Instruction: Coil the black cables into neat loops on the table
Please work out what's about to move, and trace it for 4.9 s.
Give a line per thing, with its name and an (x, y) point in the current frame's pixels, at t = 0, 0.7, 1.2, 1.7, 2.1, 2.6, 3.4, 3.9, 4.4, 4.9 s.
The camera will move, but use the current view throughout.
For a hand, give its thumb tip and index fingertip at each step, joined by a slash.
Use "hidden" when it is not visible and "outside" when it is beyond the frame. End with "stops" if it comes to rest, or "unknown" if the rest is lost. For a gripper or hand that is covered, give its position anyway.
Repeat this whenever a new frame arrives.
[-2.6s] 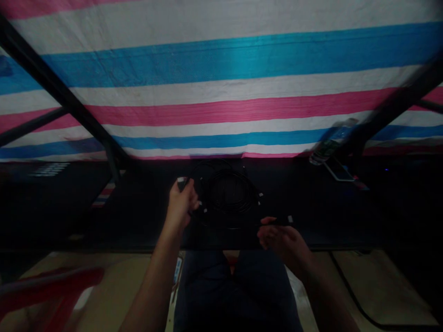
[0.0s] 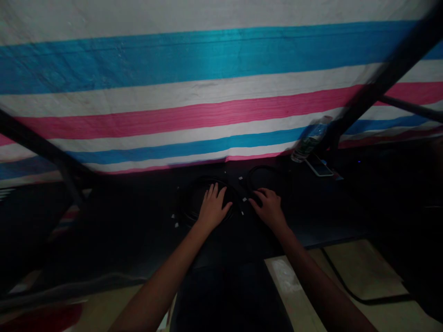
coiled black cable bundle: (204, 202) (204, 202) (204, 202) (204, 202) (204, 202) (204, 202) (208, 189) (211, 197) stops
left hand: (230, 202)/(226, 188) (226, 202)/(223, 189) (185, 210)/(174, 202) (185, 211)/(178, 206) (175, 211)/(173, 208) (186, 202)/(181, 205) (184, 173)/(192, 184) (189, 178)/(194, 179) (191, 178)/(201, 183) (191, 176)/(190, 186)
right hand: (254, 197)/(255, 190) (251, 192)/(250, 189) (291, 182)/(298, 181) unknown

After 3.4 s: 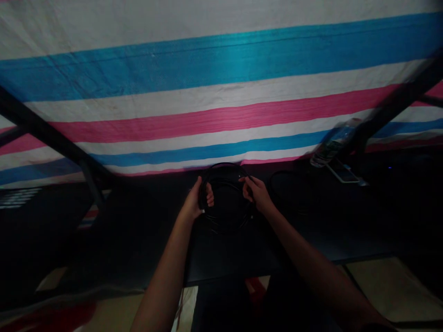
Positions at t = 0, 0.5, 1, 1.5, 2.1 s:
coiled black cable bundle: (226, 194) (227, 202) (228, 205) (228, 203) (227, 201)
left hand: (203, 176)/(210, 188) (207, 182)/(212, 183) (210, 182)/(220, 188) (210, 180)/(208, 190) (202, 184)/(201, 199)
right hand: (244, 177)/(240, 181) (246, 178)/(236, 183) (245, 179)/(236, 187) (247, 176)/(249, 186) (271, 170)/(263, 179)

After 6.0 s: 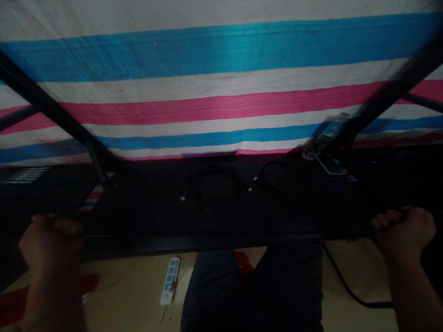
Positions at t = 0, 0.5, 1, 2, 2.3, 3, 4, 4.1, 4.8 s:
black cable with silver plugs: hidden (228, 233) (233, 237) (263, 223) (262, 214) (257, 169) (233, 132) (234, 132) (236, 139)

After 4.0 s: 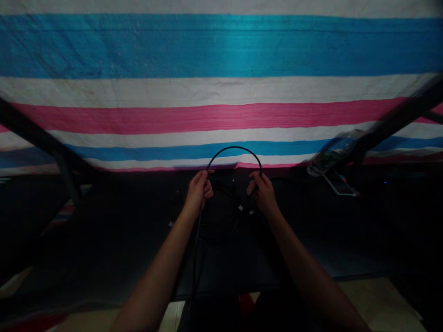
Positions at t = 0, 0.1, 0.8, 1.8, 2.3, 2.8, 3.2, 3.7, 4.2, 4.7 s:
black cable with silver plugs: (234, 148) (235, 147) (238, 156) (236, 181) (238, 179) (247, 170) (226, 160) (221, 165) (228, 169) (221, 162)
left hand: (209, 171)/(213, 172) (210, 172)/(213, 172) (212, 175)/(217, 171) (223, 186)/(227, 186) (224, 210)/(231, 200) (219, 199)/(221, 202) (197, 171)/(201, 174) (202, 173)/(208, 171) (213, 183)/(219, 181) (204, 173)/(209, 172)
right hand: (254, 172)/(249, 178) (258, 173)/(252, 180) (261, 174)/(249, 181) (248, 181)/(241, 182) (255, 176)/(250, 178) (270, 168)/(271, 177) (250, 187)/(242, 191) (235, 211)/(224, 210) (213, 232)/(209, 230) (221, 206)/(215, 197)

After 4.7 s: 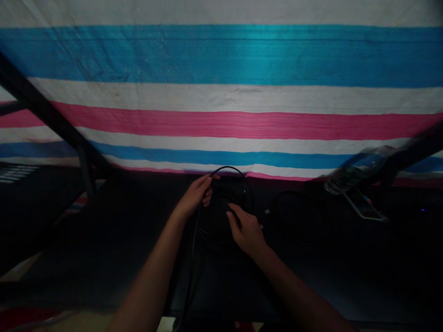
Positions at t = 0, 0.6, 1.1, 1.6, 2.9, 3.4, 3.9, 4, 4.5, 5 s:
black cable with silver plugs: (232, 169) (240, 184) (238, 203) (239, 192) (239, 180) (236, 175) (246, 172) (249, 170) (239, 166) (243, 171)
left hand: (213, 179)/(219, 178) (223, 182)/(235, 187) (236, 196)/(233, 185) (228, 196)/(230, 200) (220, 184)/(224, 190) (215, 188)/(225, 180) (229, 203)/(235, 193) (229, 209)/(235, 194) (219, 181)/(215, 171) (220, 184)/(226, 184)
right hand: (228, 215)/(222, 205) (240, 208)/(232, 199) (233, 208)/(229, 202) (251, 191)/(255, 189) (258, 190)/(251, 189) (263, 191)/(256, 194) (272, 184)/(267, 189) (279, 181)/(274, 186) (266, 184)/(266, 197) (268, 183)/(257, 189)

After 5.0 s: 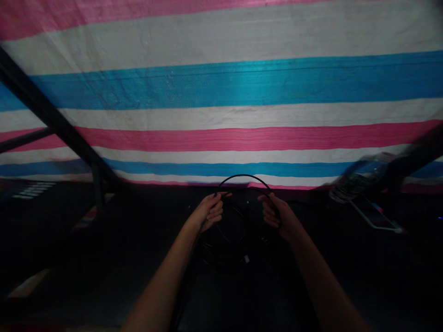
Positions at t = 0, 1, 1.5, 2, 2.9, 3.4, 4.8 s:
black cable with silver plugs: (244, 182) (253, 183) (240, 183) (256, 184) (264, 180) (277, 178) (237, 224)
left hand: (223, 196)/(229, 195) (234, 211)/(235, 213) (218, 189)/(222, 193) (232, 214)/(232, 206) (232, 199)/(233, 206) (239, 210)/(245, 221) (241, 222)/(234, 220)
right hand: (269, 194)/(259, 199) (278, 191)/(274, 197) (258, 199)/(262, 215) (277, 197)/(275, 207) (284, 199)/(274, 211) (299, 211)/(283, 225) (243, 217)/(240, 197)

